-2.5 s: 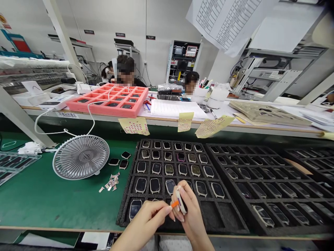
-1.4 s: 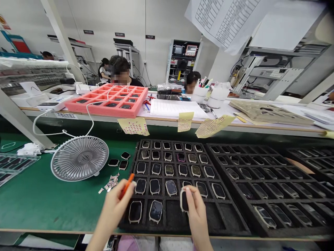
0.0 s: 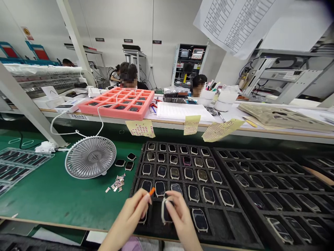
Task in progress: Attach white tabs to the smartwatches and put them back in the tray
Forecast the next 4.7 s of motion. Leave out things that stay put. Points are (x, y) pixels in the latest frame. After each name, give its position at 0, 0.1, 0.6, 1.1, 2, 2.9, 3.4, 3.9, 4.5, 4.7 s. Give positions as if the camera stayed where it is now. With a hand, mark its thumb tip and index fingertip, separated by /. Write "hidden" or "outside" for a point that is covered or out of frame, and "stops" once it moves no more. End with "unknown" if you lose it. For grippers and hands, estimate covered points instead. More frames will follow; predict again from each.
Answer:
orange stick tool: (151, 193) (165, 203) (175, 209) (176, 211) (142, 194) (110, 186) (148, 199) (161, 201) (161, 204) (161, 204)
silver smartwatch: (166, 210) (176, 203) (180, 205) (182, 209) (175, 200) (165, 210) (159, 215) stops
silver smartwatch: (142, 216) (142, 216) (142, 216) (142, 216) (142, 216) (138, 217) (158, 197) (167, 198) (168, 201) (168, 203)
left hand: (150, 195)/(150, 208) (162, 203)/(161, 219) (172, 209)/(170, 229) (175, 210)/(174, 231) (148, 193)/(142, 207) (114, 184)/(115, 185) (145, 200)/(148, 212) (159, 202)/(159, 220) (160, 204)/(161, 223) (159, 204)/(162, 223)
right hand: (167, 202)/(165, 194) (176, 194)/(172, 190) (179, 190)/(176, 194) (180, 193)/(176, 196) (172, 192)/(170, 189) (142, 217)/(135, 208) (158, 190)/(154, 189) (165, 185)/(163, 188) (163, 186)/(163, 192) (162, 189)/(160, 188)

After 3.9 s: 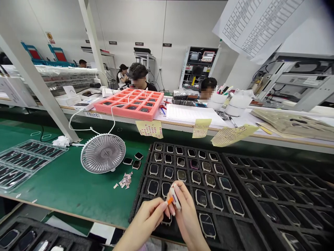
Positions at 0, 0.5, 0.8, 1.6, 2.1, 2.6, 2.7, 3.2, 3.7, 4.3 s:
orange stick tool: (170, 201) (170, 204) (170, 204) (128, 184) (121, 183) (128, 186) (129, 186) (139, 190) (143, 161) (146, 142)
silver smartwatch: (188, 221) (188, 221) (188, 221) (188, 221) (188, 221) (188, 221) (188, 221) (186, 186) hidden hidden
silver smartwatch: (166, 218) (166, 218) (166, 218) (166, 218) (166, 218) (166, 218) (166, 218) (167, 180) hidden hidden
silver smartwatch: (175, 199) (175, 202) (174, 204) (157, 209) (148, 211) (146, 211) (146, 211) (149, 175) hidden hidden
black foam tray of watches: (189, 185) (189, 185) (189, 185) (189, 185) (189, 185) (188, 180) (188, 179) (188, 174) (181, 144) (180, 142)
left hand: (168, 201)/(167, 219) (169, 204)/(169, 222) (168, 204)/(170, 223) (138, 186)/(135, 198) (125, 181)/(123, 181) unknown

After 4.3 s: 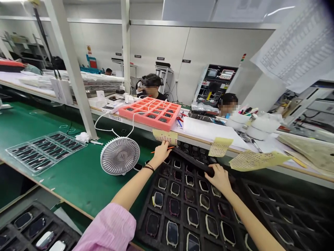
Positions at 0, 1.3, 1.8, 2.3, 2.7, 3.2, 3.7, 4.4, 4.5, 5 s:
orange stick tool: (159, 151) (162, 157) (157, 151) (155, 148) (154, 146) (163, 158) (161, 159) (158, 157) (158, 156) (161, 155)
black foam tray of watches: (194, 156) (191, 153) (191, 153) (191, 150) (190, 152) (199, 151) stops
left hand: (171, 150)/(168, 147) (164, 160)/(163, 156) (159, 155)/(157, 152) (158, 147)/(155, 146) (157, 146)/(155, 146) (165, 161)/(166, 160) (163, 161)/(164, 162) (162, 159)/(162, 160) (163, 158)/(162, 160) (166, 156)/(164, 157)
right hand: (208, 171)/(208, 168) (204, 149)/(209, 145) unknown

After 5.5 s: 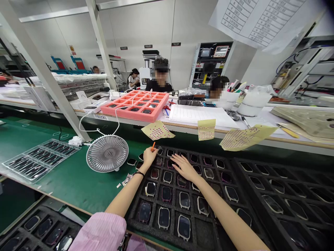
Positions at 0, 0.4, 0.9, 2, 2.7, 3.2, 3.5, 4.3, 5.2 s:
orange stick tool: (152, 148) (153, 148) (155, 148) (156, 148) (152, 159) stops
left hand: (157, 149)/(156, 149) (157, 149)/(156, 150) (158, 150)/(156, 151) (157, 152)/(157, 149) (158, 157)/(159, 152) (157, 157)/(158, 152) (158, 157)/(160, 151) (158, 156)/(157, 149) (156, 155)/(156, 150)
right hand: (173, 165)/(169, 159) (173, 165)/(169, 159) (173, 165)/(169, 159) (173, 165)/(169, 158) (173, 160)/(171, 151) (172, 161)/(168, 155) (170, 164)/(167, 154) (191, 166)/(183, 161) (265, 112)/(264, 111)

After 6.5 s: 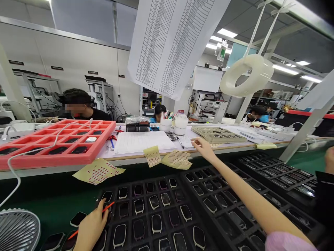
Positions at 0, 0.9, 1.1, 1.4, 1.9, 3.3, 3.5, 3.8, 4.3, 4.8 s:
orange stick tool: (94, 219) (94, 220) (93, 220) (93, 219) (93, 219) (94, 219) (94, 219) (94, 219) (93, 219) (65, 245)
white pen: (196, 142) (193, 123) (197, 129) (191, 134) (195, 134) (195, 135) (194, 135) (194, 136) (190, 133) hidden
left hand: (104, 208)/(104, 200) (105, 209)/(105, 201) (105, 209)/(105, 201) (104, 208)/(104, 200) (103, 208)/(104, 200) (103, 208)/(104, 200) (104, 208)/(105, 200) (104, 207)/(105, 200) (105, 208)/(106, 200) (88, 221)/(91, 211)
right hand: (191, 143)/(189, 142) (194, 123)/(191, 120) (190, 125)/(191, 129) (185, 130)/(183, 135) (184, 135)/(184, 133) (184, 135)/(185, 133) (184, 135)/(185, 133) (185, 134)/(186, 133) (185, 136)/(185, 133) (181, 170)/(178, 157)

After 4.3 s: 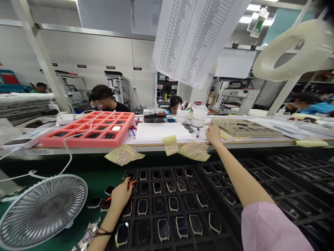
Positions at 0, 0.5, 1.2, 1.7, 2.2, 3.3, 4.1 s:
orange stick tool: (122, 190) (105, 204) hidden hidden hidden hidden (96, 214)
dark-screen smartwatch: (130, 176) (130, 176) (130, 176) (131, 178) (141, 173) (157, 173) (164, 168)
left hand: (129, 185)/(129, 179) (117, 192)/(118, 185) (119, 189)/(127, 182) (127, 185)/(136, 175) (140, 179)/(144, 171) (155, 179)/(161, 175) (171, 175)/(169, 168)
right hand: (203, 127)/(203, 124) (198, 160)/(195, 147) (157, 198)/(152, 189) (158, 199)/(152, 189) (159, 199)/(153, 189) (157, 210)/(149, 199) (167, 183)/(161, 178)

